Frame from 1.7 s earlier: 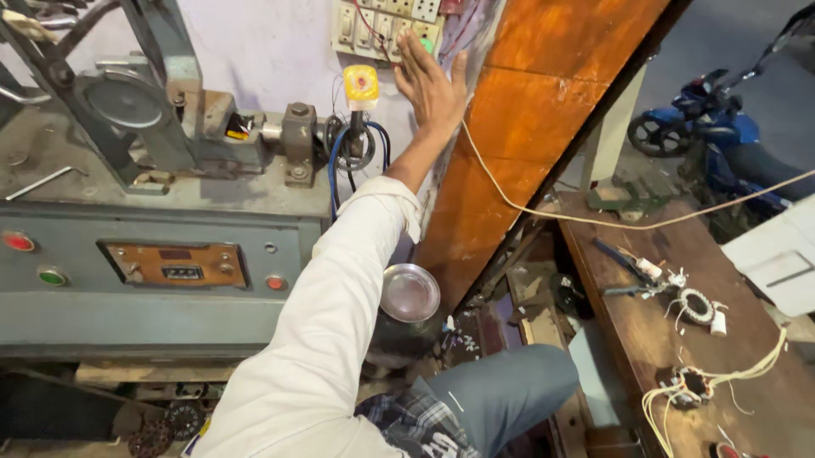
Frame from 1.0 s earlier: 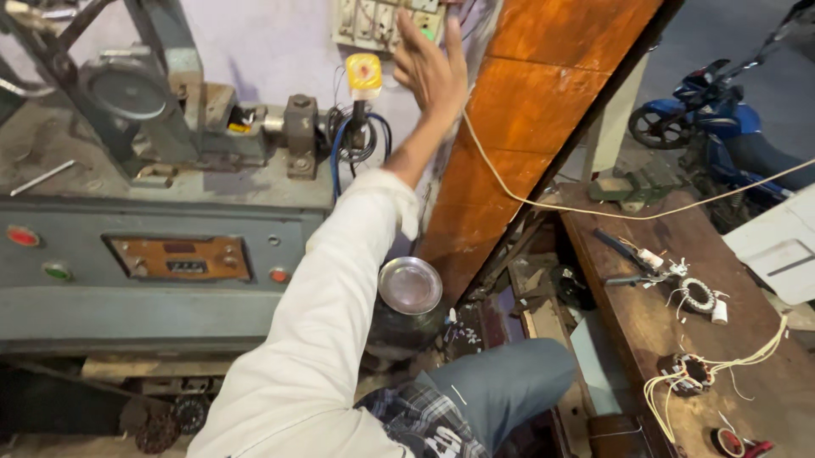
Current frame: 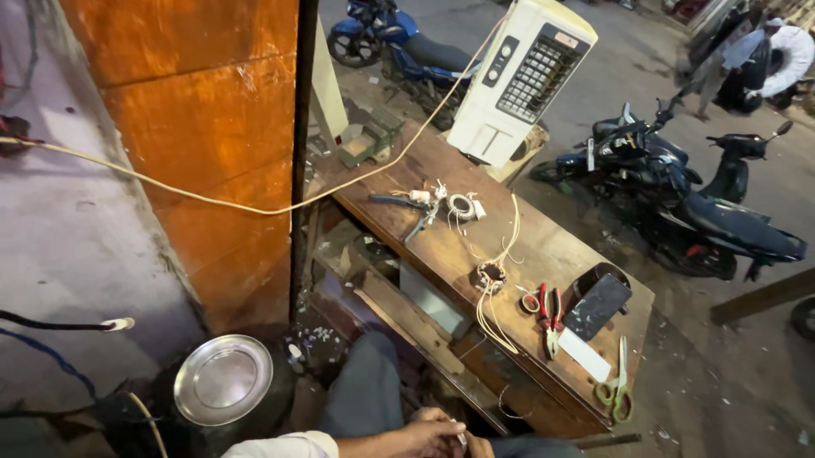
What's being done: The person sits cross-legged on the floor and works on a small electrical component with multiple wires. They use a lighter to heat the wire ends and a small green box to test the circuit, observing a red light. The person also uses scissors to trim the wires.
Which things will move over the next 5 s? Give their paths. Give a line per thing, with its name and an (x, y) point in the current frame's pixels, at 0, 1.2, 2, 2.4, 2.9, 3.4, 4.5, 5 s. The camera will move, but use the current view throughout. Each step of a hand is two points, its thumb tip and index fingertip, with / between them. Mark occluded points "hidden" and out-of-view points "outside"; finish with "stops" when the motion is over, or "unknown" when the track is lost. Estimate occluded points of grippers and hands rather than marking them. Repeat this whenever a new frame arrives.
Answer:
small white and green matchbox: (460, 435) (485, 393) (459, 387) (463, 395) (467, 393) (484, 401) (440, 338) (470, 249)
left hand: (464, 422)/(458, 423) (467, 385)/(464, 383) (455, 376)/(456, 372) (467, 394)/(468, 390) (472, 398)/(471, 386) (485, 407)/(484, 395) (446, 340)/(439, 333) (453, 281)/(446, 268)
right hand: (451, 423)/(461, 408) (504, 415)/(512, 405) (470, 397)/(478, 398) (479, 386)/(479, 392) (482, 406)/(482, 394) (519, 407)/(526, 397) (529, 388)/(527, 381) (533, 406)/(526, 392)

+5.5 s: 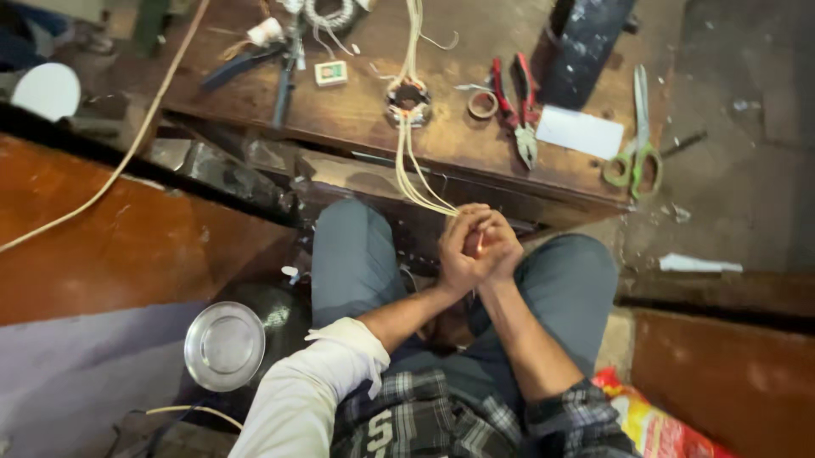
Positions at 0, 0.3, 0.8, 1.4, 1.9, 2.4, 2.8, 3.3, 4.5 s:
wooden matchstick: (482, 234) (480, 238) (483, 237) (477, 221) (489, 209) (466, 206) (442, 221) stops
left hand: (511, 243)/(485, 207) (508, 238)/(485, 210) (510, 235)/(485, 208) (488, 243)/(473, 185) (427, 205)/(450, 186) (431, 184)/(426, 192) (434, 192)/(434, 189) (431, 189)/(431, 195) (432, 190)/(434, 200)
right hand: (495, 226)/(487, 226) (499, 229)/(489, 225) (505, 225)/(495, 225) (497, 223)/(488, 213) (510, 212)/(506, 199) (476, 213)/(475, 201) (458, 224)/(456, 215) stops

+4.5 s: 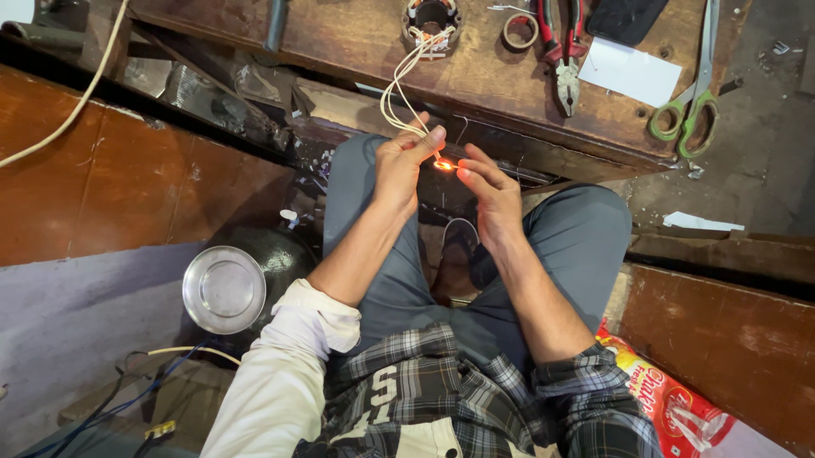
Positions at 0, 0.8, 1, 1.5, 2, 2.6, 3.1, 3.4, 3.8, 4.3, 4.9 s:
wooden matchstick: (450, 167) (448, 166) (448, 166) (451, 164) (446, 167) (449, 167) (445, 168) (445, 168) (447, 167) (454, 183) hidden
left hand: (438, 135)/(439, 146) (439, 136)/(438, 148) (437, 136)/(437, 147) (436, 135)/(436, 147) (437, 136)/(437, 149) (438, 137)/(438, 150) (438, 138)/(438, 151) (437, 138)/(439, 149) (436, 139)/(439, 147) (434, 137)/(438, 141) (412, 132)/(418, 125)
right hand: (463, 176)/(464, 163) (462, 176)/(463, 164) (464, 176)/(463, 164) (465, 175)/(465, 165) (461, 178)/(461, 166) (461, 176)/(459, 165) (459, 176)/(457, 166) (458, 176)/(457, 166) (460, 177)/(458, 166) (464, 187)/(462, 178) (488, 174)/(490, 160)

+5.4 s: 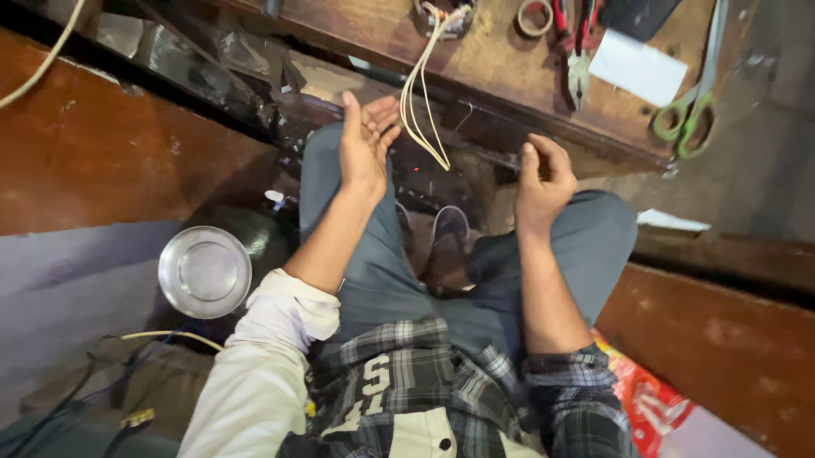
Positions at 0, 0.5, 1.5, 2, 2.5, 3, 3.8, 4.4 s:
small white and green matchbox: hidden outside (382, 106) (405, 172) (478, 208) (466, 203) (462, 200) (473, 197)
left hand: (347, 99)/(395, 99) (358, 93)/(400, 105) outside (403, 168)/(396, 162) (458, 196)/(457, 201) (454, 194)/(452, 193) (451, 190)/(447, 181) (470, 202)/(474, 189)
right hand: (528, 147)/(534, 137) (492, 50)/(492, 21) (495, 187)/(501, 179) (475, 222)/(483, 207) (484, 218)/(491, 202) (487, 216)/(490, 205) (484, 218)/(489, 218) (497, 205)/(499, 188)

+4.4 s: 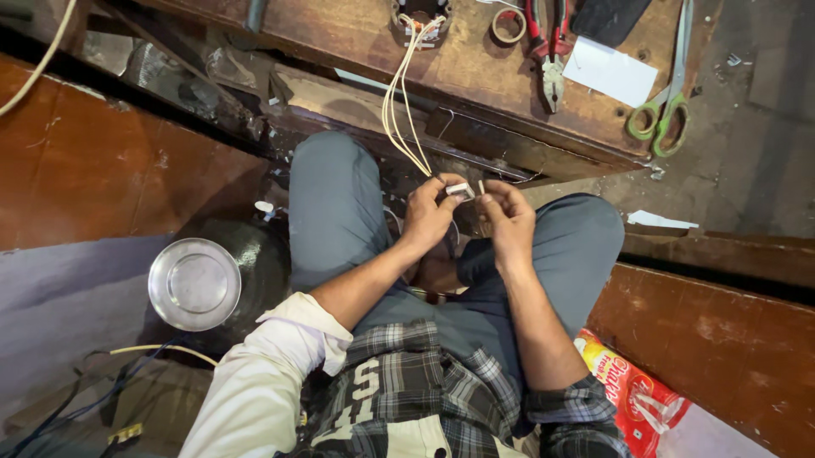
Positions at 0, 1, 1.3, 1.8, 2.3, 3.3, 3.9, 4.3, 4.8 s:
small white and green matchbox: (460, 191) (460, 188) (449, 178) (431, 162) (322, 21) hidden hidden hidden hidden
motor stator with cream lead wires: (420, 17) (420, 17) (420, 17) (420, 17) (420, 17) (421, 5) (405, 62) (413, 104) (425, 123)
wooden matchstick: (481, 188) (505, 187) (494, 173) (496, 169) (479, 181) (471, 183) (469, 185) (464, 183) (456, 181)
left hand: (457, 196)/(460, 184) (457, 188)/(463, 175) (447, 180)/(450, 166) (432, 160)/(428, 152) (326, 19)/(304, 12) (409, 139)/(432, 124) (427, 130)/(429, 130) (429, 130)/(427, 138) (437, 135)/(429, 145)
right hand: (484, 199)/(486, 182) (508, 193)/(509, 183) (503, 180)/(505, 168) (504, 175)/(502, 162) (490, 182)/(488, 166) (478, 184)/(475, 170) (478, 188)/(477, 175) (478, 190)/(477, 180) (475, 187)/(473, 175)

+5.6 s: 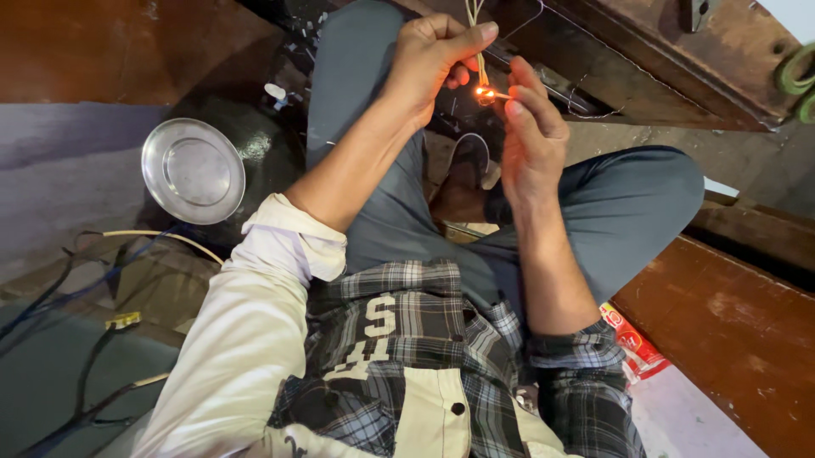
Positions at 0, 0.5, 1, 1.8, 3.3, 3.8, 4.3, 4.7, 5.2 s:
wooden matchstick: (495, 94) (496, 94) (492, 96) (486, 108) (480, 107) stops
right hand: (514, 108)/(517, 89) (511, 109)/(517, 89) (508, 111)/(512, 92) (506, 114)/(504, 101) (498, 115)/(498, 100) stops

